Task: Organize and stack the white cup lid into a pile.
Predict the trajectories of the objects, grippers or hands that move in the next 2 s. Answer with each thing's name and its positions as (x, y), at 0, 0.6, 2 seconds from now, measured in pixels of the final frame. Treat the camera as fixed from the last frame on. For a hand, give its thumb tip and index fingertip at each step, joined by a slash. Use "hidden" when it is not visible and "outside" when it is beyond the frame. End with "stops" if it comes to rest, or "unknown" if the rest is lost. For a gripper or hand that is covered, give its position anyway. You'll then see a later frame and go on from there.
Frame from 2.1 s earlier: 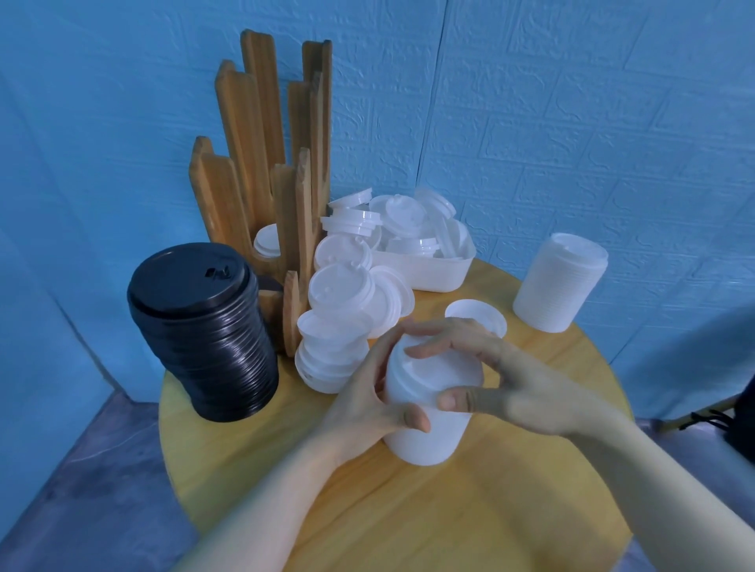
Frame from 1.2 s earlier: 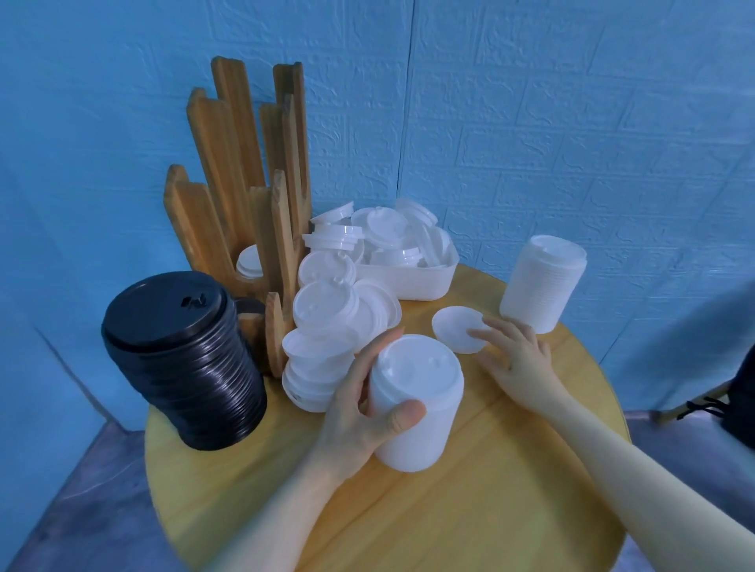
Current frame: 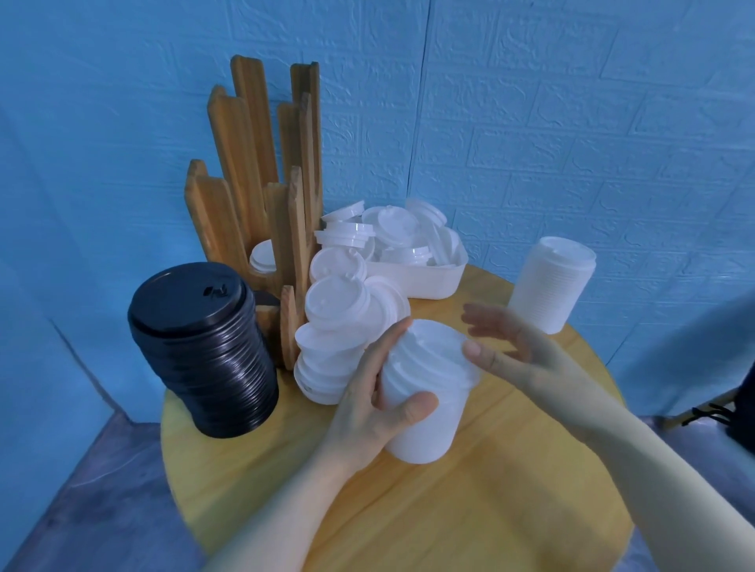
tall stack of white lids: (423, 403) (422, 401) (338, 431)
left hand: (437, 397)/(412, 321) (444, 424)/(398, 312) (349, 415)/(318, 352)
right hand: (466, 347)/(457, 314) (412, 391)/(398, 342) (357, 313)/(375, 261)

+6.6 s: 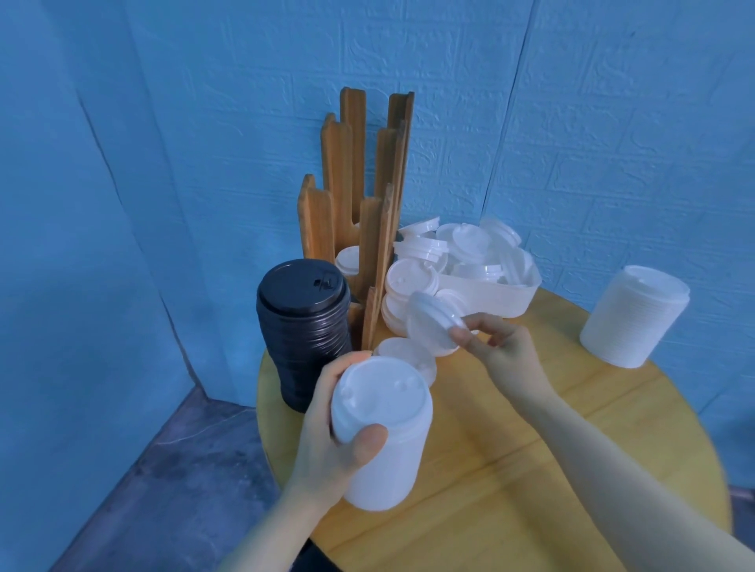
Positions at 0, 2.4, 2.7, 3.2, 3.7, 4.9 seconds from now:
tall stack of white lids: (382, 432) (455, 415) (559, 404) (663, 374) stops
white cup lid: (435, 318) (460, 371) hidden hidden hidden hidden
short stack of white lids: (407, 357) (407, 357) (407, 357) (407, 357) (407, 357) (501, 372)
left hand: (396, 416)/(368, 353) (443, 428)/(412, 358) (531, 420)/(518, 355) (631, 394)/(634, 340) (548, 399)/(563, 347) (459, 406)/(458, 384)
right hand: (451, 329)/(451, 333) (492, 417)/(484, 366) (562, 438)/(617, 376) (677, 400)/(713, 362) (599, 404)/(607, 362) (498, 396)/(505, 381)

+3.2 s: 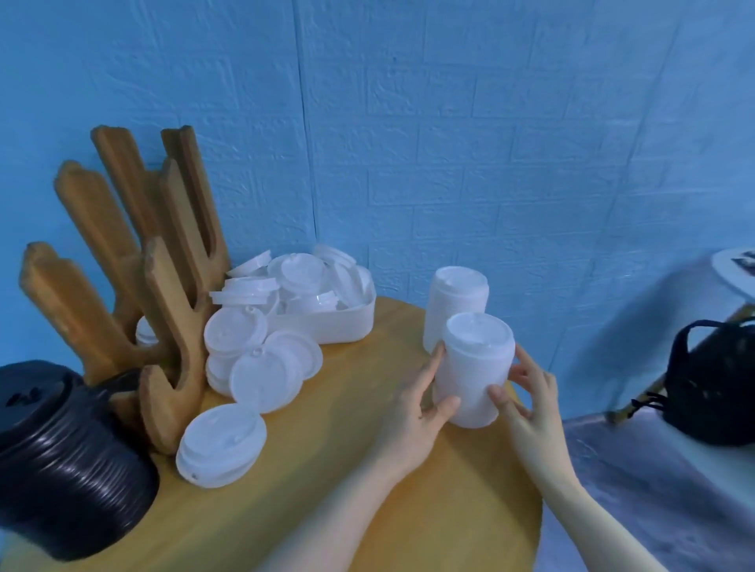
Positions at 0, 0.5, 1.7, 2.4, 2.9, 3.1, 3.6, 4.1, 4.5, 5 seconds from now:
short stack of white lids: (221, 445) (221, 445) (335, 411) (295, 368) (304, 370) (286, 361) (295, 371) (323, 394) (315, 389) (264, 404)
white cup lid: hidden hidden hidden (315, 440) (315, 440) (315, 440) (330, 376) (320, 392) (305, 388) hidden
left hand: (453, 396)/(441, 345) (362, 438)/(361, 380) (272, 479)/(280, 447) (289, 362)/(303, 366) (295, 366)/(304, 351) (271, 363)/(276, 340) (283, 372)/(280, 338) (298, 367)/(318, 355) (302, 381)/(304, 348) (253, 402)/(252, 366)
right hand: (490, 388)/(508, 346) (399, 433)/(403, 384) (335, 439)/(338, 421) (281, 404)/(301, 386) (302, 413)/(321, 345) (340, 492)/(319, 392) (358, 353)/(350, 383) (339, 379)/(344, 375) (334, 386)/(334, 369) (326, 367)/(326, 336)

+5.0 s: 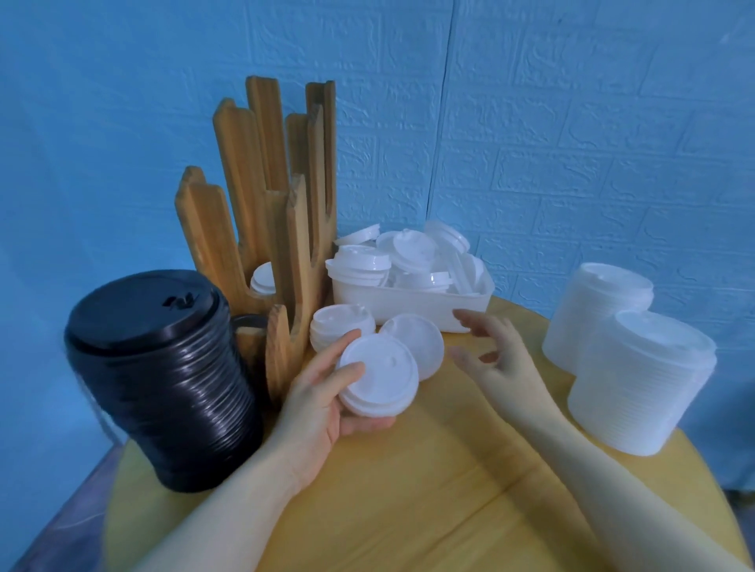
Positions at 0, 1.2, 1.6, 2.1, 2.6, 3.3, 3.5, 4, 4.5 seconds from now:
short stack of white lids: (377, 375) (382, 378) (395, 378) (395, 374) (372, 359) (369, 365) (372, 369) (380, 376) (395, 379)
white cup lid: (414, 342) (412, 359) (404, 371) (400, 366) hidden hidden hidden hidden hidden
white cup lid: hidden hidden hidden hidden (425, 349) (422, 343) (409, 358) (416, 354) (406, 369)
left hand: (371, 369)/(369, 332) (381, 350)/(385, 329) (357, 329)/(396, 332) (380, 346)/(389, 325) (363, 345)/(359, 316) (359, 344)/(360, 320) (371, 350)/(372, 321) (375, 350)/(380, 324) (379, 336)/(392, 333)
right hand: (446, 349)/(451, 313) (404, 406)/(404, 321) (399, 423)/(394, 328) (384, 423)/(389, 324) (432, 359)/(443, 307) (432, 378)/(432, 314) (420, 399)/(415, 319) (410, 397)/(413, 315) (405, 416)/(391, 334)

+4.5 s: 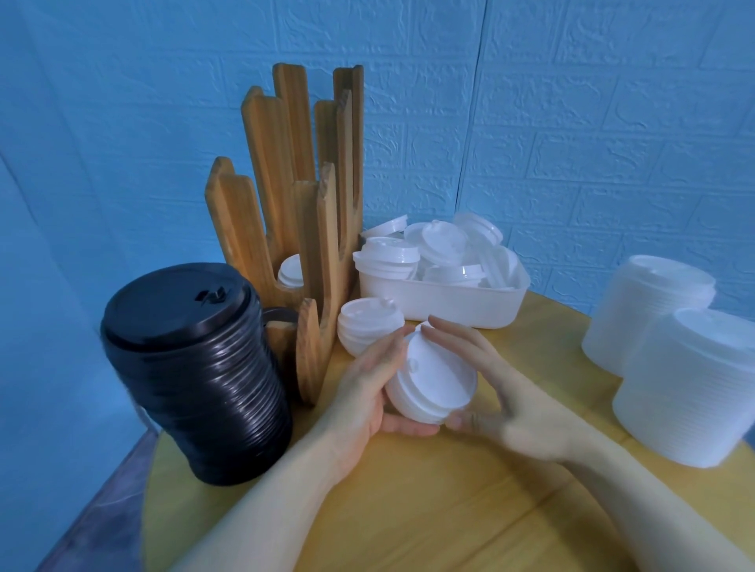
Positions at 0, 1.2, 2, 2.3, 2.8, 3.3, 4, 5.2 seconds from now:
short stack of white lids: (428, 377) (403, 365) (414, 374) (410, 368) (420, 366) (416, 366) (424, 365) (407, 402)
white cup lid: hidden (489, 332) (468, 385) (463, 384) (449, 368) (432, 366) (440, 368) hidden
left hand: (412, 333)/(424, 329) (391, 344)/(391, 317) (437, 369)/(416, 323) (432, 367)/(411, 319) (441, 371)/(413, 316) (425, 362)/(411, 314) (436, 368)/(416, 315) (401, 384)/(399, 346)
right hand: (438, 416)/(423, 331) (488, 342)/(492, 345) (482, 336)/(462, 349) (484, 325)/(472, 350) (427, 400)/(437, 314) (446, 404)/(409, 336) (447, 402)/(429, 321) (411, 443)/(407, 346)

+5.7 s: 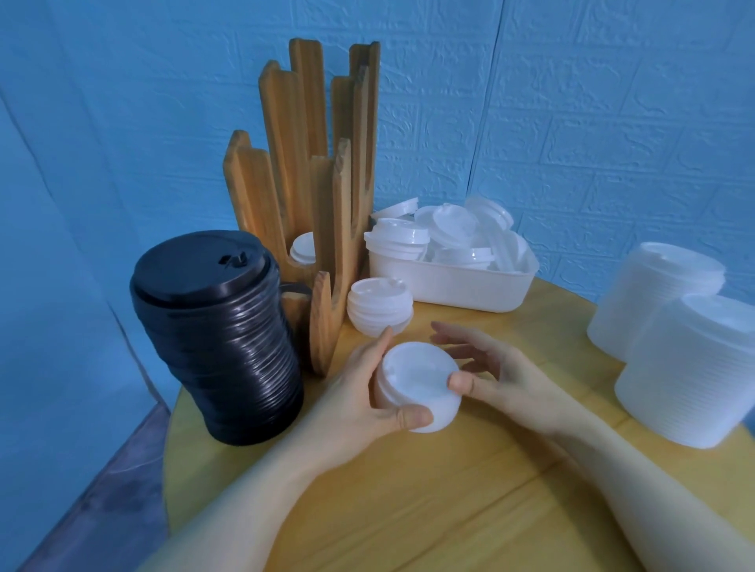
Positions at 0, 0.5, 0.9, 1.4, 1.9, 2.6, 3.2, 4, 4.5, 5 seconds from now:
short stack of white lids: (418, 387) (417, 391) (419, 394) (439, 387) (453, 384) (450, 380) (453, 384) (455, 392) (447, 389) (440, 385)
small pile of white lids: (380, 307) (379, 307) (439, 317) (462, 323) (490, 329) (485, 330) (493, 334) (478, 326) (470, 334) (443, 362)
left hand: (444, 414)/(395, 320) (428, 418)/(404, 340) (434, 428)/(412, 352) (456, 415)/(430, 349) (467, 414)/(441, 346) (465, 408)/(439, 337) (466, 411)/(441, 334) (473, 424)/(453, 349) (466, 420)/(441, 342) (441, 425)/(415, 316)
right hand: (444, 381)/(430, 325) (391, 324)/(377, 285) (452, 345)/(442, 311) (464, 341)/(461, 308) (487, 343)/(514, 332) (512, 351)/(492, 306) (496, 350)/(494, 305) (488, 335)/(485, 318) (482, 357)/(476, 324) (465, 391)/(447, 354)

